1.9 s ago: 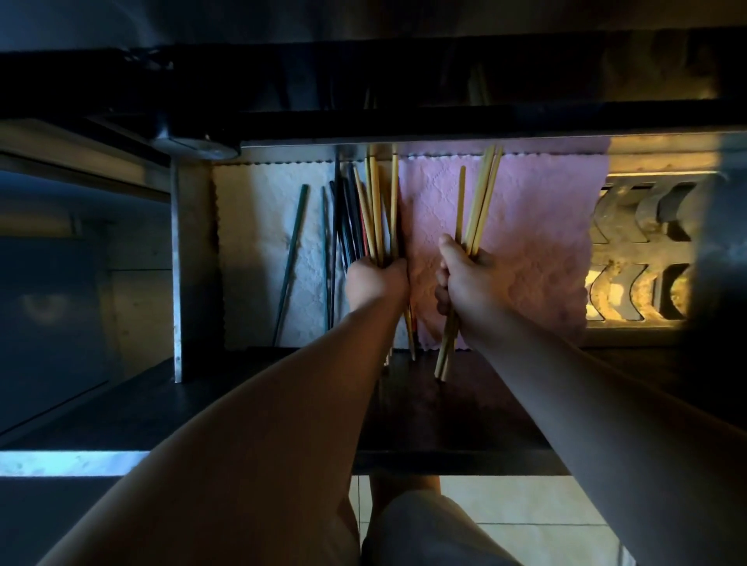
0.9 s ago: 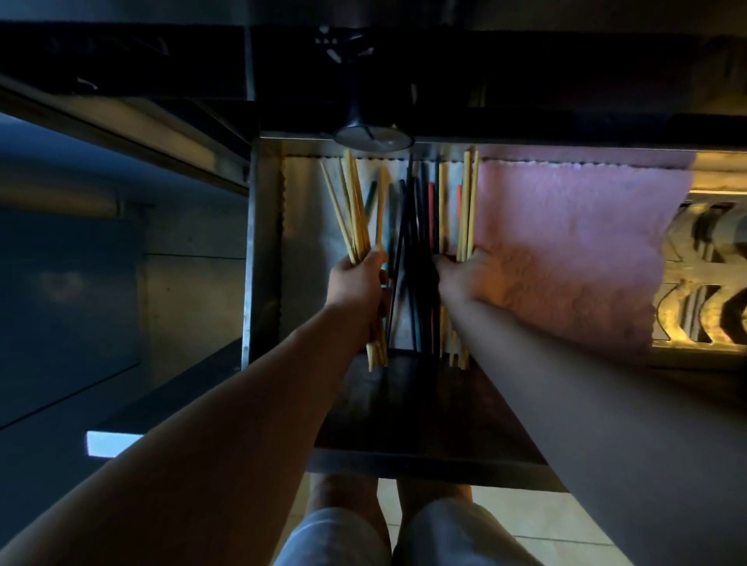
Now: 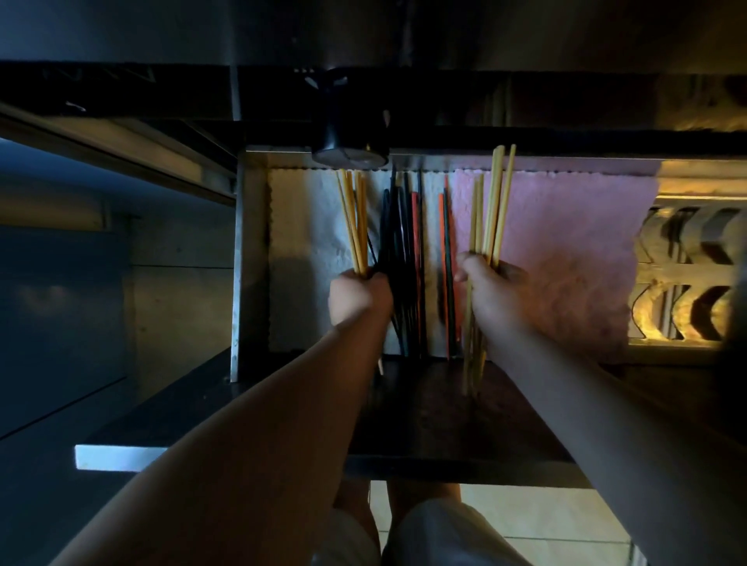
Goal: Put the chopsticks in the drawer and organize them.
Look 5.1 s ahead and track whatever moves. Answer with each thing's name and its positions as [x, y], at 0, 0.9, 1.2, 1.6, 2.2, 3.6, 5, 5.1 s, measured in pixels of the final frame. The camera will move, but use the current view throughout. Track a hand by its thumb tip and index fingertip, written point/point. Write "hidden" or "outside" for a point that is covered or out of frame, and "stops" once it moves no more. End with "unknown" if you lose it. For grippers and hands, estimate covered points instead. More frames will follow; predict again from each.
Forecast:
bundle of wooden chopsticks: [363, 268] [396, 275] [394, 260] [414, 266] [346, 286] [289, 260] [283, 256] [283, 256]
bundle of wooden chopsticks: [484, 268] [507, 273] [496, 275] [522, 278] [415, 284] [337, 260] [319, 256] [318, 256]
left hand: [377, 271]/[377, 278] [410, 267]/[412, 276] [430, 240]/[421, 261] [435, 267]/[435, 268] [364, 276]/[373, 284] [317, 329]/[301, 261] [323, 324]/[301, 257] [321, 321]/[305, 255]
right hand: [461, 255]/[458, 280] [479, 249]/[476, 275] [470, 247]/[464, 265] [496, 249]/[492, 267] [389, 268]/[373, 277] [349, 271]/[356, 251] [336, 246]/[337, 230] [338, 249]/[333, 232]

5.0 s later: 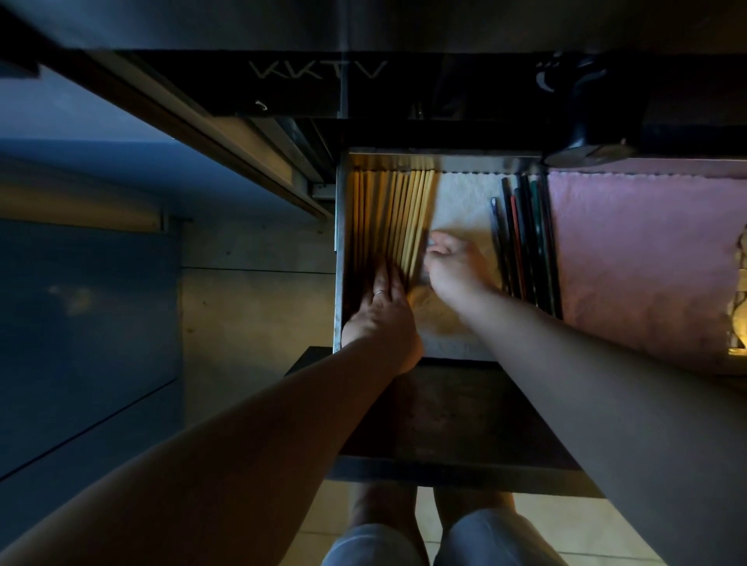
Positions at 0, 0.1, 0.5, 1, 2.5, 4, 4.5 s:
left hand: [409, 329]/[388, 261] [407, 325]/[393, 259] [412, 330]/[413, 258] [406, 313]/[430, 253] [475, 313]/[473, 271] [533, 276]/[521, 259] [507, 285]/[510, 270]
right hand: [428, 249]/[424, 233] [429, 252]/[421, 235] [431, 247]/[433, 217] [444, 242]/[444, 217] [526, 271]/[517, 245] [574, 274]/[581, 270] [583, 272]/[580, 265]

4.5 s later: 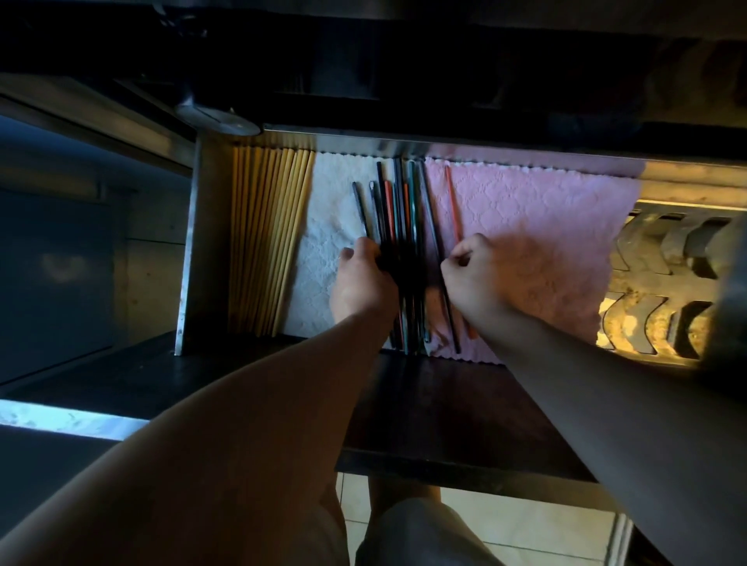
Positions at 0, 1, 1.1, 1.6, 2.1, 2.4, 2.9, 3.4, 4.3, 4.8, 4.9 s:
pair of black chopsticks: hidden [389, 246] [389, 248] [355, 253] [352, 251] [390, 253] [392, 258] [390, 254] [353, 265] [341, 257] [327, 252]
pair of black chopsticks: hidden hidden hidden [404, 252] [412, 248] [455, 252] [469, 264] [461, 260] [458, 254] [414, 263] [393, 256]
left hand: [372, 270]/[379, 255] [391, 249]/[384, 251] [394, 248]/[385, 253] [355, 242]/[355, 244] [355, 244]/[357, 244] [409, 246]/[410, 246] [402, 242]/[399, 241] [409, 248]/[403, 262] [361, 261]/[368, 251] [346, 244]/[357, 244] [329, 249]/[340, 241]
right hand: [451, 261]/[450, 255] [429, 268]/[423, 259] [426, 266]/[421, 259] [407, 234]/[406, 223] [400, 228]/[411, 227] [449, 237]/[451, 254] [457, 248]/[454, 264] [452, 248]/[449, 264] [437, 243]/[442, 239] [393, 242]/[395, 253] [372, 239]/[371, 246]

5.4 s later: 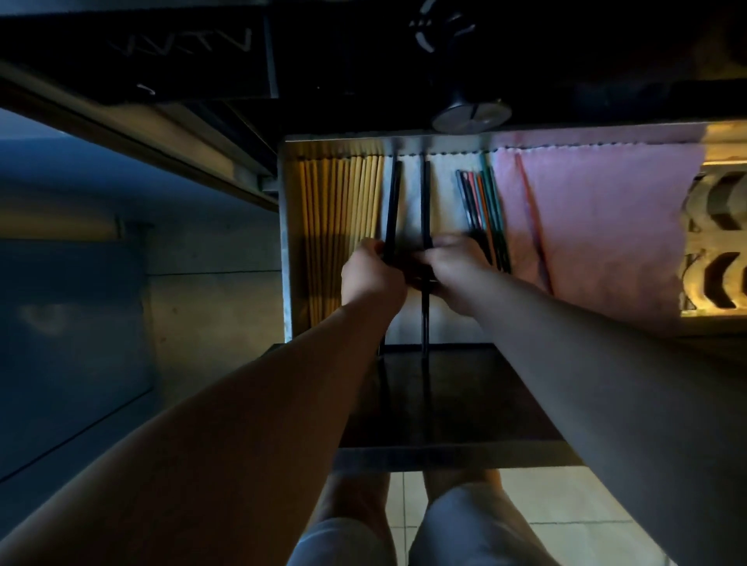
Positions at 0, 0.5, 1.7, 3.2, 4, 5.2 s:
pair of black chopsticks: [426, 257] [401, 252] [389, 248] stops
bunch of dark green chopsticks: [476, 247] [476, 247] [476, 247] [497, 252] [466, 260] [438, 265]
left hand: [393, 267]/[385, 242] [380, 280]/[366, 239] [357, 307]/[383, 246] [501, 266]/[485, 272] [461, 276]/[463, 266] [436, 260]/[444, 263]
right hand: [412, 256]/[410, 244] [408, 254]/[398, 248] [400, 232]/[400, 215] [545, 259]/[532, 237] [552, 241]/[556, 227] [486, 238]/[487, 237]

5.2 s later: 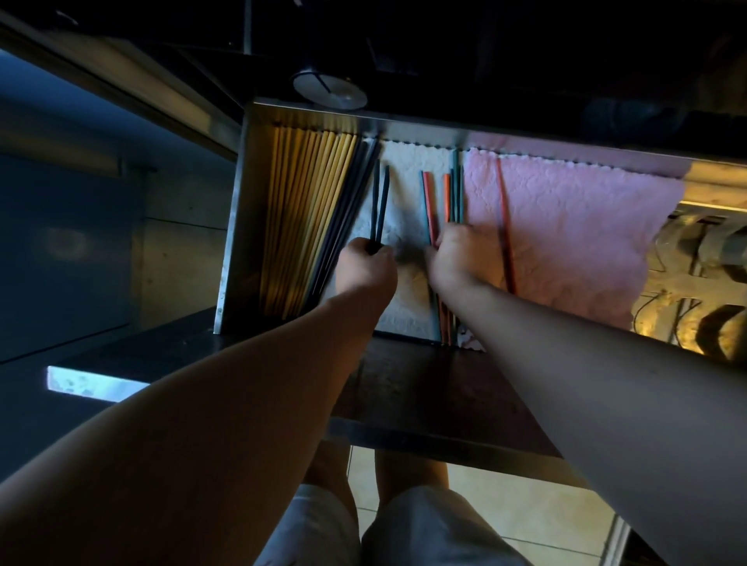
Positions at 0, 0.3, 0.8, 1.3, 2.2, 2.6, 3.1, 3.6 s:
bunch of dark green chopsticks: [375, 251] [376, 251] [408, 253] [387, 249] [420, 252] [455, 251] [455, 248] [427, 243]
green chopstick: [461, 247] [461, 247] [461, 247] [457, 247] [482, 246] [521, 255] [519, 268] [494, 257]
red chopstick: [434, 254] [444, 253] [469, 248] stops
left hand: [385, 248]/[390, 252] [384, 248]/[391, 251] [447, 255]/[435, 262] [395, 243]/[400, 248] [433, 251]/[437, 258] [477, 246]/[465, 253] [477, 245]/[463, 256] [432, 239]/[437, 255]
right hand: [443, 237]/[449, 237] [438, 240]/[451, 239] [464, 241]/[466, 238] [446, 230]/[447, 218] [496, 217]/[497, 217] [519, 217]/[513, 224] [504, 242]/[500, 246] [484, 215]/[468, 229]

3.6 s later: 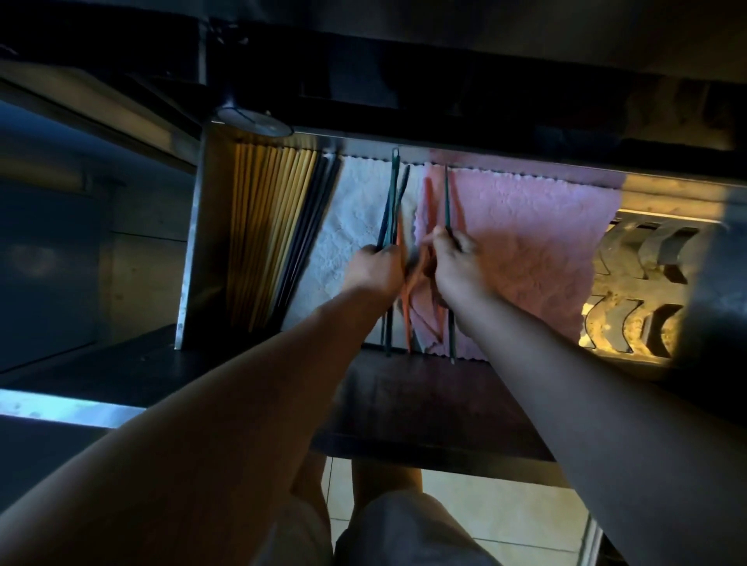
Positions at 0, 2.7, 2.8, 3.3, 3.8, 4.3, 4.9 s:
bunch of dark green chopsticks: [386, 254] [328, 254] stops
green chopstick: [449, 266] [344, 250] [348, 252] [354, 252] [350, 252] [350, 252] [366, 255]
right hand: [438, 227]/[425, 239] [344, 236]/[366, 233] [342, 233]/[364, 236] [359, 233]/[369, 235] [313, 238]/[324, 247] [338, 243]/[340, 240] [367, 238]/[383, 235]

